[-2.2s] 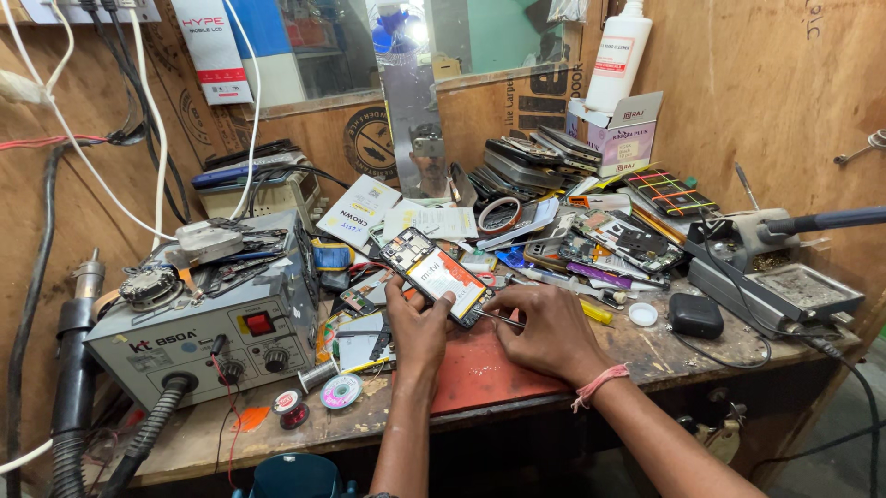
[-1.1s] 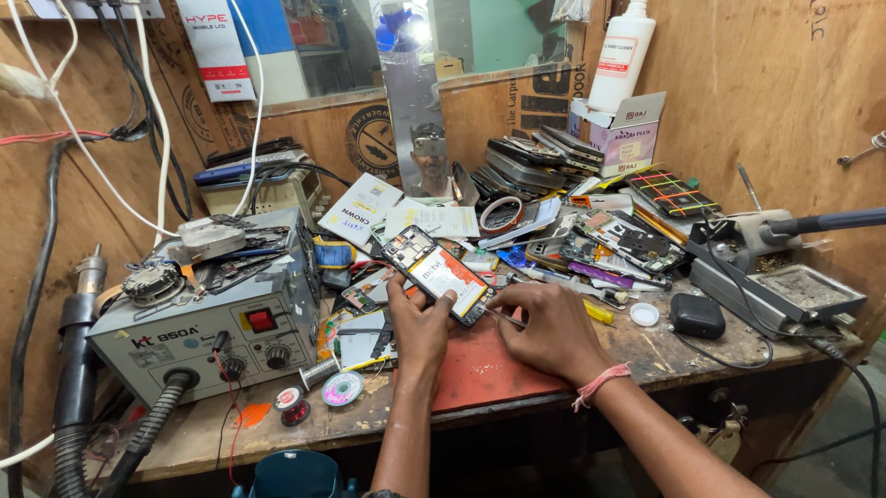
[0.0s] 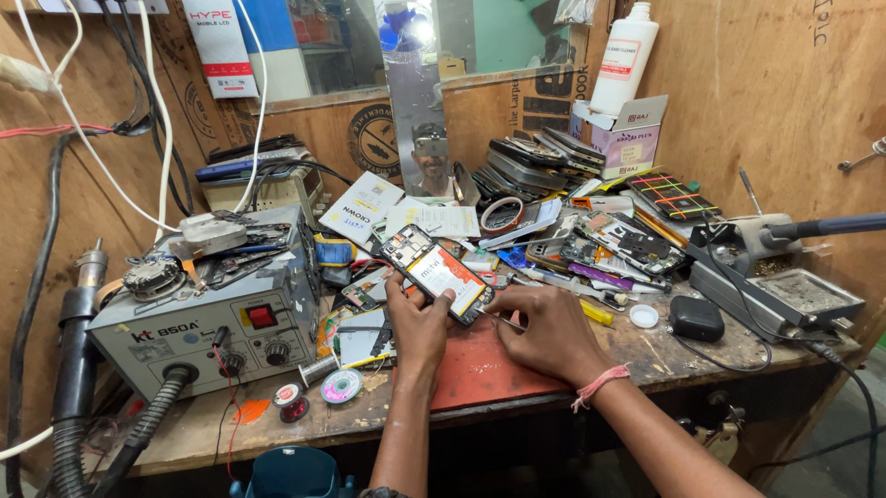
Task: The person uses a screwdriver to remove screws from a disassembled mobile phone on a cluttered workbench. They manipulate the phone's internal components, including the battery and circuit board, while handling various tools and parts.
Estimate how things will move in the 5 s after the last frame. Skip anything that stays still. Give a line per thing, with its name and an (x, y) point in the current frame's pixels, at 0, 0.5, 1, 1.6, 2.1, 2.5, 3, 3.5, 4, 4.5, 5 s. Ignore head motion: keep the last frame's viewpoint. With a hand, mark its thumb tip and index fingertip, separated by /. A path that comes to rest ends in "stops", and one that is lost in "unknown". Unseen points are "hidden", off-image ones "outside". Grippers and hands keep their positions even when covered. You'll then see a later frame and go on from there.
thin metal screwdriver: (509, 322) (552, 262) (517, 304) (511, 314) stops
right hand: (499, 324)/(491, 313) (552, 266)/(550, 250) (508, 304)/(506, 297) (495, 313)/(491, 303) (498, 319)/(493, 305) (496, 315)/(491, 303) (497, 317)/(491, 306) (499, 318)/(492, 308) (497, 316)/(489, 303) (495, 319)/(486, 309) (492, 322)/(489, 313)

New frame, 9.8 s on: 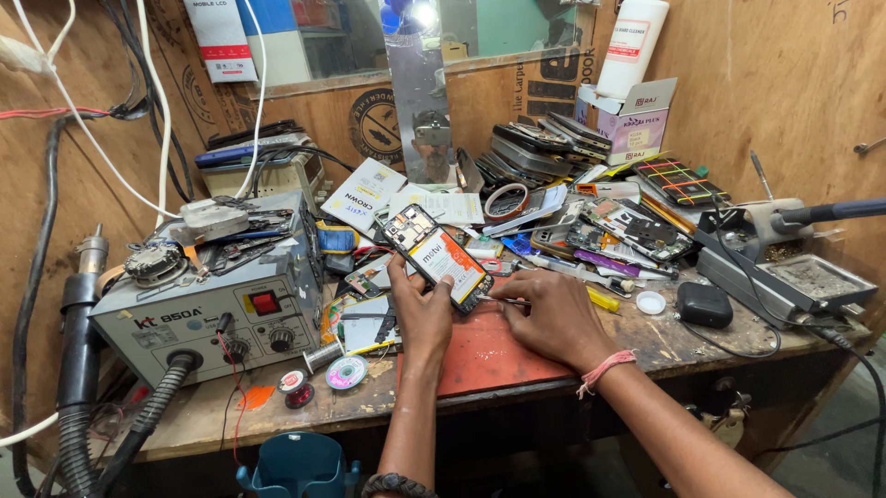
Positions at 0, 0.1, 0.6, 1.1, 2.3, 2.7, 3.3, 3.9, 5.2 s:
opened phone with white and orange battery: (438, 257) (439, 257) (437, 258) (437, 259) (435, 257) (433, 259) (443, 261) (468, 264) (448, 263)
thin metal screwdriver: (515, 302) (515, 301) (515, 304) (514, 299) (513, 306) (538, 255) (529, 288) hidden (543, 296)
left hand: (447, 279)/(404, 248) (448, 279)/(405, 249) (447, 279)/(403, 249) (446, 278)/(403, 249) (445, 277)/(403, 249) (444, 277)/(400, 252) (451, 280)/(411, 252) (468, 288)/(438, 243) (452, 279)/(420, 259)
right hand: (506, 307)/(498, 295) (505, 307)/(498, 295) (504, 309)/(495, 297) (504, 303)/(498, 290) (505, 308)/(496, 297) (546, 258)/(535, 242) (547, 267)/(534, 258) (506, 298)/(507, 267) (581, 245)/(567, 236)

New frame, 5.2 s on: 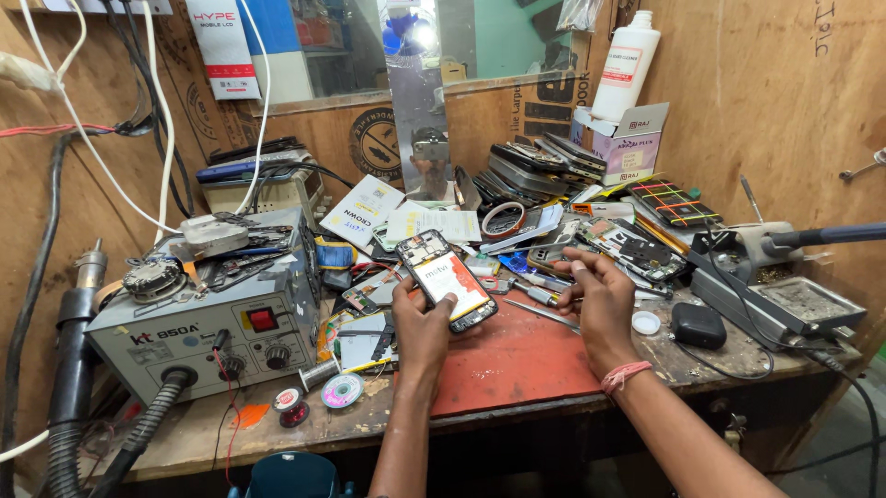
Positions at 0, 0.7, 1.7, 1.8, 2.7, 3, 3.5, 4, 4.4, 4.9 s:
opened phone with white and orange battery: (447, 279) (472, 283) (487, 321) (487, 321) (493, 330) (490, 329) (493, 329) (495, 328) (497, 326) (507, 328)
left hand: (451, 296)/(419, 276) (475, 299)/(448, 280) (424, 303)/(424, 286) (423, 303)/(420, 288) (428, 303)/(420, 291) (435, 300)/(427, 286) (447, 301)/(429, 287) (467, 301)/(433, 285) (464, 290)/(445, 275) (369, 320)/(368, 320)
right hand: (578, 264)/(565, 254) (473, 337)/(499, 274) (499, 346)/(500, 299) (498, 350)/(501, 303) (483, 358)/(491, 316) (480, 351)/(478, 314) (491, 353)/(481, 313) (490, 354)/(483, 307) (482, 351)/(481, 309) (517, 286)/(520, 282)

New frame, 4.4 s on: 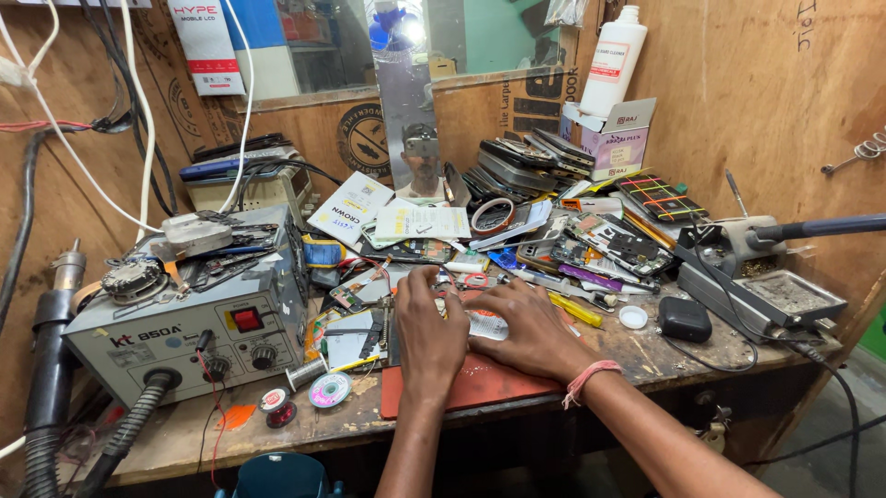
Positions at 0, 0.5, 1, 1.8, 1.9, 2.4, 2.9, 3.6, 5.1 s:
small black phone speaker module: hidden hidden hidden (392, 262) (426, 265) (518, 323) stops
left hand: (451, 287)/(432, 271) (355, 318)/(354, 318) (359, 327)/(355, 327) (401, 283)/(393, 283) (435, 275)/(425, 260) (505, 323)/(510, 312) (525, 339)/(518, 319) (501, 323)/(502, 314) (516, 337)/(521, 323)
right hand: (470, 347)/(468, 305) (504, 282)/(507, 277) (511, 276)/(513, 272) (503, 283)/(505, 276) (502, 281)/(504, 272) (553, 272)/(527, 259) (552, 274)/(528, 263) (553, 274)/(528, 265) (548, 277)/(522, 272)

